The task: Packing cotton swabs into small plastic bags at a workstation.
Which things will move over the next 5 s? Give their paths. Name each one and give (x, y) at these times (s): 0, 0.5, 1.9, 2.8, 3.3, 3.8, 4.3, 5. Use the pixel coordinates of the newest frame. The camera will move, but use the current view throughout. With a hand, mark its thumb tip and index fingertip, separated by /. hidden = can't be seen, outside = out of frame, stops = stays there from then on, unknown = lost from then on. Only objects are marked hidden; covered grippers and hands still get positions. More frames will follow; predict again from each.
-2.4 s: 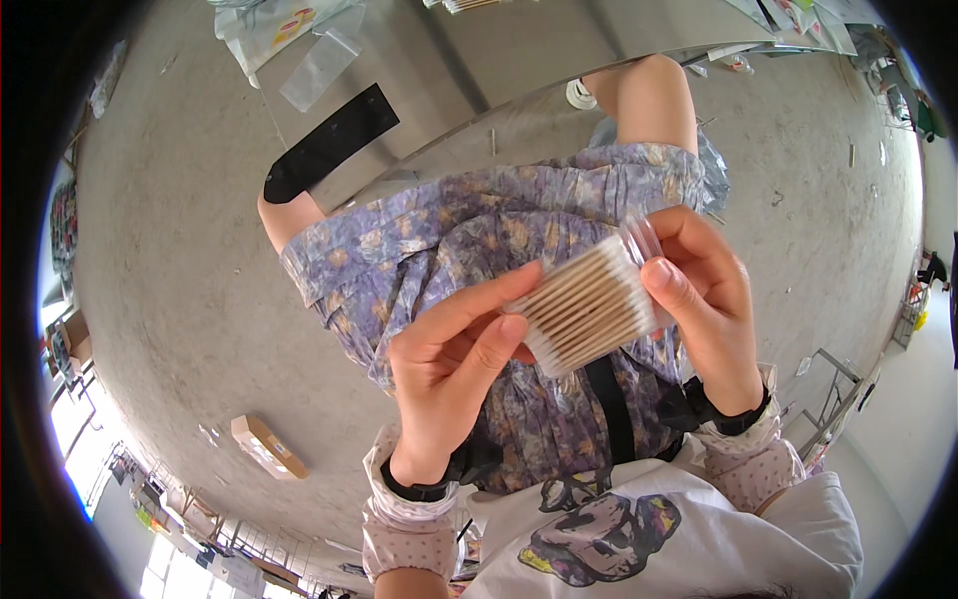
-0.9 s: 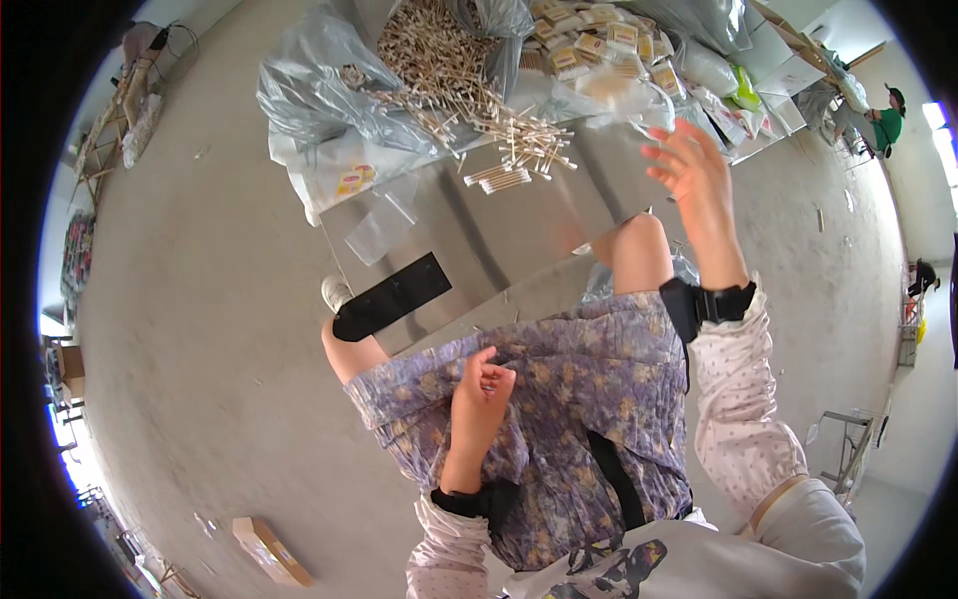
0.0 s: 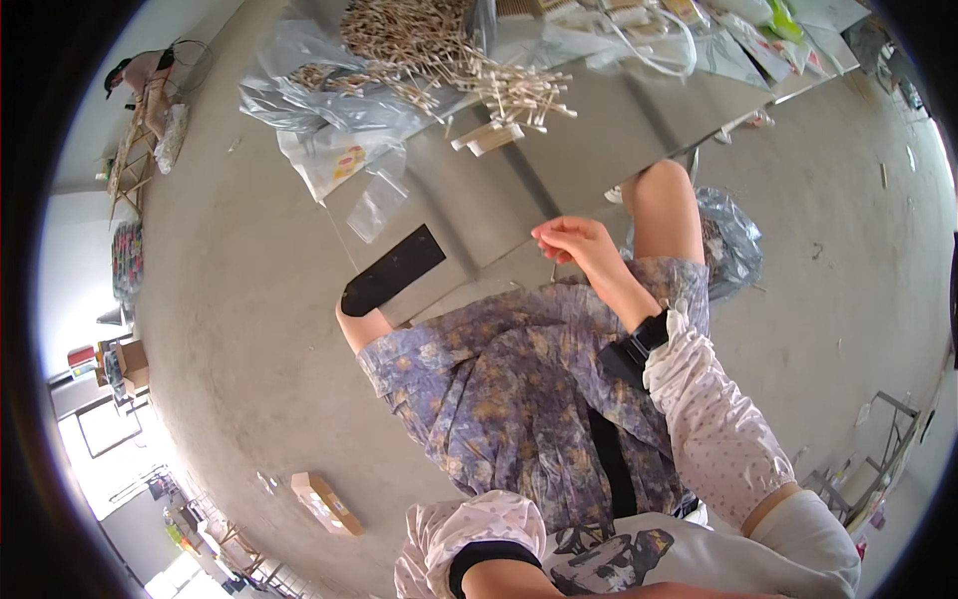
small empty clear plastic bag: (376, 207) (376, 207) (500, 248) (523, 287) (514, 310) (515, 304) (525, 298) (518, 305)
right hand: (545, 231)/(535, 237) (545, 227)/(535, 233) (510, 256)/(496, 261) (531, 323)/(526, 306) (532, 309)/(529, 306) (530, 312)/(530, 305) (536, 297)/(533, 290) (527, 305)/(526, 298)

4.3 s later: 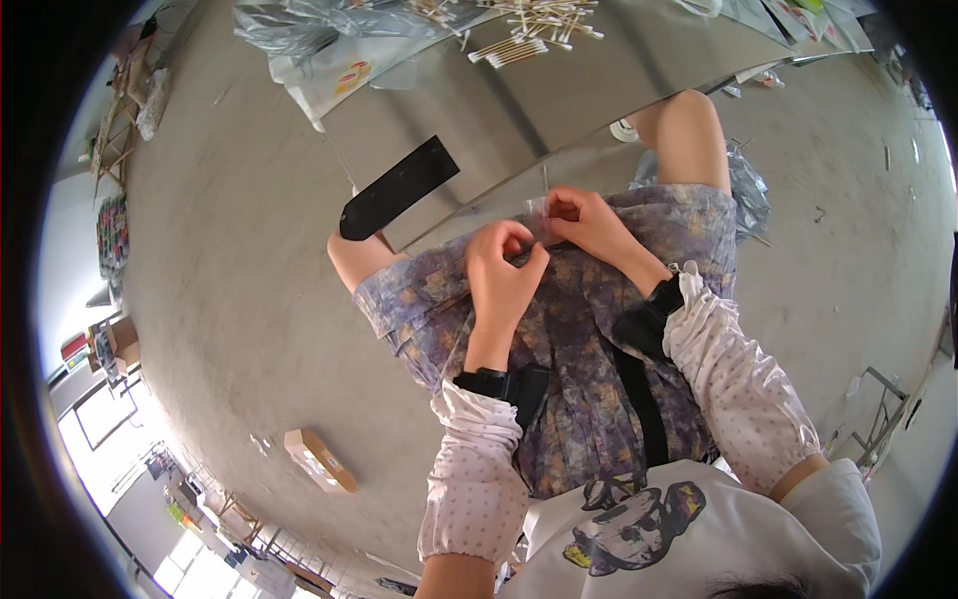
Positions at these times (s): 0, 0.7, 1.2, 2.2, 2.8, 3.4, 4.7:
small empty clear plastic bag: (539, 222) (534, 227) (536, 236) (350, 251) (363, 222) (372, 215) (382, 202)
left hand: (540, 249)/(524, 237) (543, 248)/(518, 196) (544, 256)/(528, 206) (364, 259)/(338, 242) (370, 236)/(349, 185) (380, 232)/(364, 168) (391, 224)/(374, 160)
right hand: (546, 224)/(542, 217) (538, 232)/(537, 224) (534, 245)/(530, 233) (529, 232)/(526, 220) stops

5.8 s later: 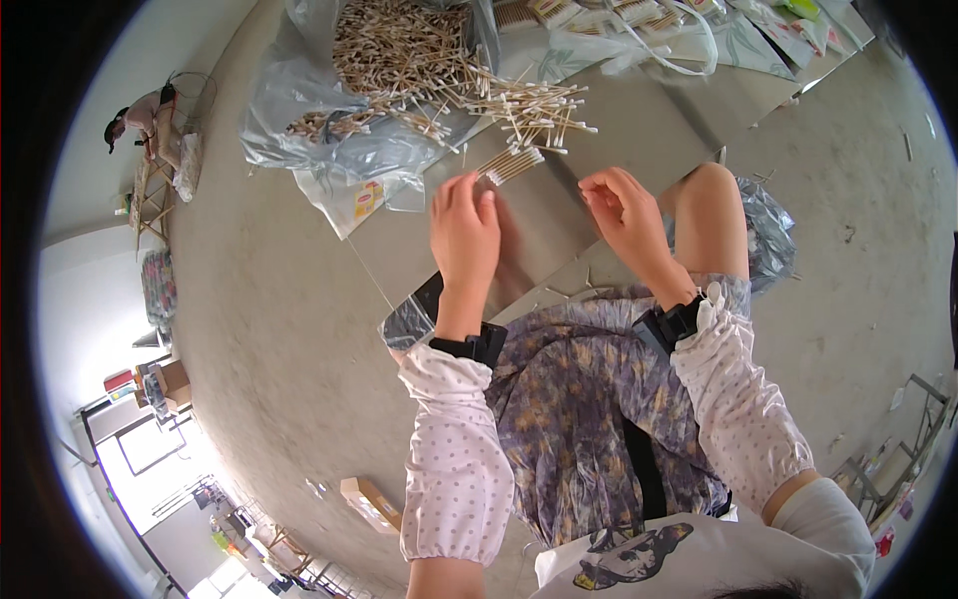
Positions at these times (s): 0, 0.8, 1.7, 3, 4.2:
bunch of cotton swabs: (510, 165) (516, 164) (508, 169) (545, 174) (521, 205)
left hand: (491, 195)/(474, 174) (720, 249)/(714, 234) (510, 185)/(496, 159) (543, 174)/(553, 143) (527, 215)/(495, 170)
right hand: (591, 195)/(587, 187) (555, 220)/(555, 212) (574, 198)/(568, 191) (564, 224)/(552, 216) (560, 224)/(543, 191)

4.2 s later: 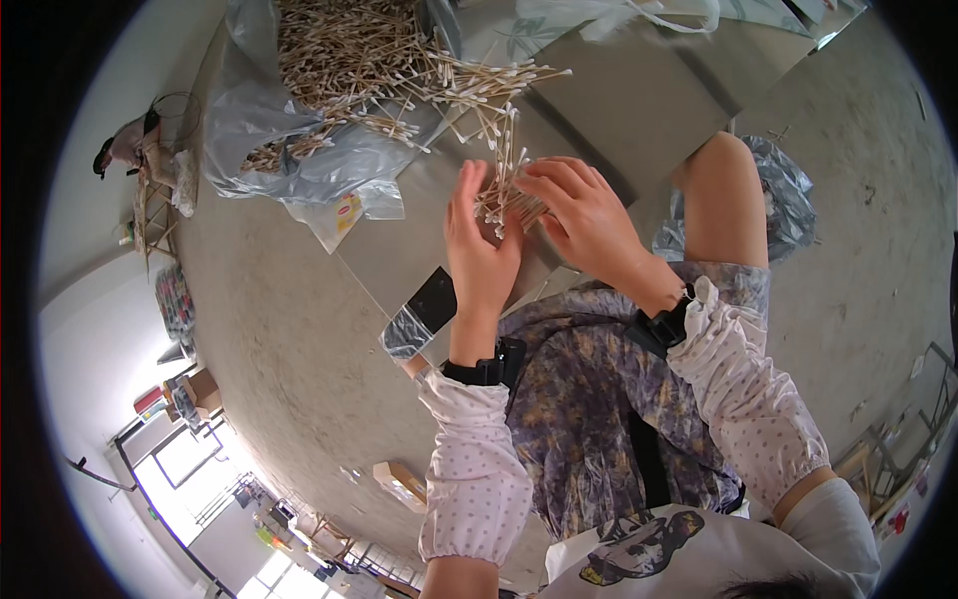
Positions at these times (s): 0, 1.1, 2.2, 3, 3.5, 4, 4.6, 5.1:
bunch of cotton swabs: (506, 198) (524, 204) (489, 246) (490, 207) (474, 199) (487, 234) (485, 234) (482, 218)
small bunch of cotton swabs: (509, 142) (531, 134) (551, 140) (556, 127) stops
left hand: (512, 209)/(470, 166) (538, 218)/(507, 168) (476, 270)/(468, 257) (535, 207)/(457, 189) (521, 204)/(436, 179) (551, 252)/(472, 222) (531, 251)/(439, 208) (538, 229)/(445, 210)
right hand: (548, 216)/(525, 184) (550, 212)/(522, 164) (553, 149)/(542, 143) (561, 239)/(539, 216) (552, 223)/(531, 204) (553, 222)/(535, 205) stops

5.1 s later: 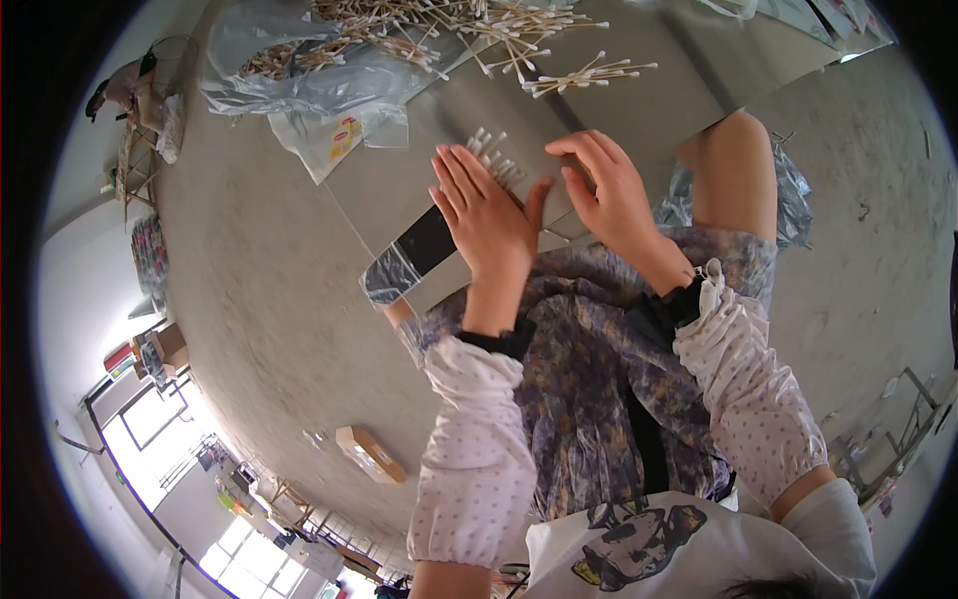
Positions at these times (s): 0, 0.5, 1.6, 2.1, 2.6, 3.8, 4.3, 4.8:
left hand: (548, 180)/(452, 147) (569, 198)/(480, 157) (588, 240)/(510, 186) (590, 212)/(507, 157) (538, 199)/(462, 166) unknown
right hand: (575, 173)/(558, 153) (573, 169)/(558, 151) (578, 161)/(565, 152) (583, 163)/(571, 151) (653, 598)/(646, 581) outside outside/(654, 598) outside/(596, 592)

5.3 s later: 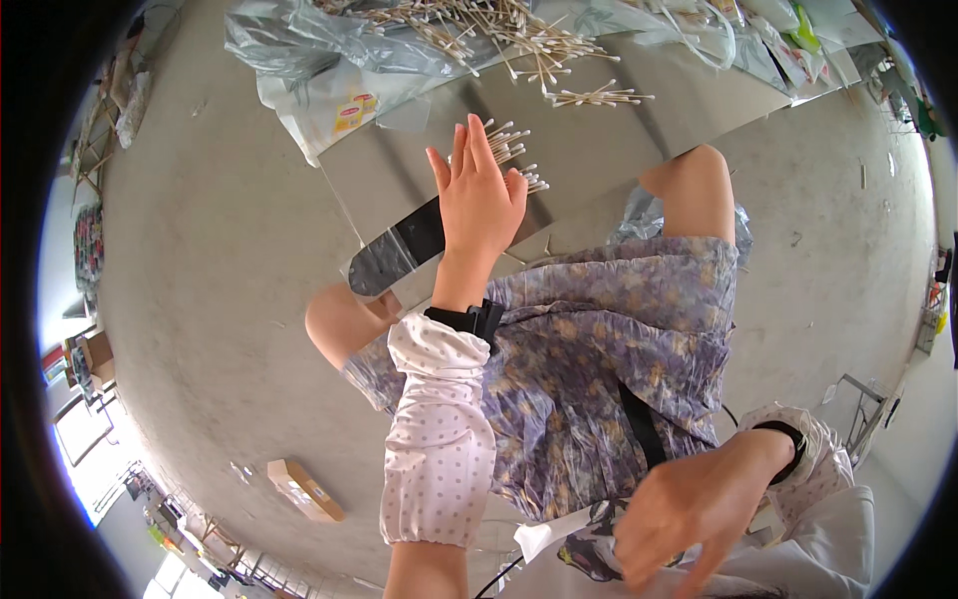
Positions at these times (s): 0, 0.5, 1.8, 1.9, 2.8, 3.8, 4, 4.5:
bunch of cotton swabs: (506, 160) (516, 183) (512, 181) (510, 171) (506, 155) (509, 178) stops
left hand: (503, 169)/(472, 117) (507, 213)/(483, 158) (562, 216)/(496, 160) (562, 209)/(492, 151) (558, 203)/(489, 143) (471, 195)/(425, 161) (434, 196)/(411, 165) (437, 189)/(419, 158)
right hand: (665, 583)/(658, 570) (716, 564)/(694, 575) (582, 196)/(581, 190) (587, 190)/(586, 184) (577, 178)/(578, 173) (540, 118)/(530, 113) (539, 144)/(540, 125) (517, 204)/(532, 126)

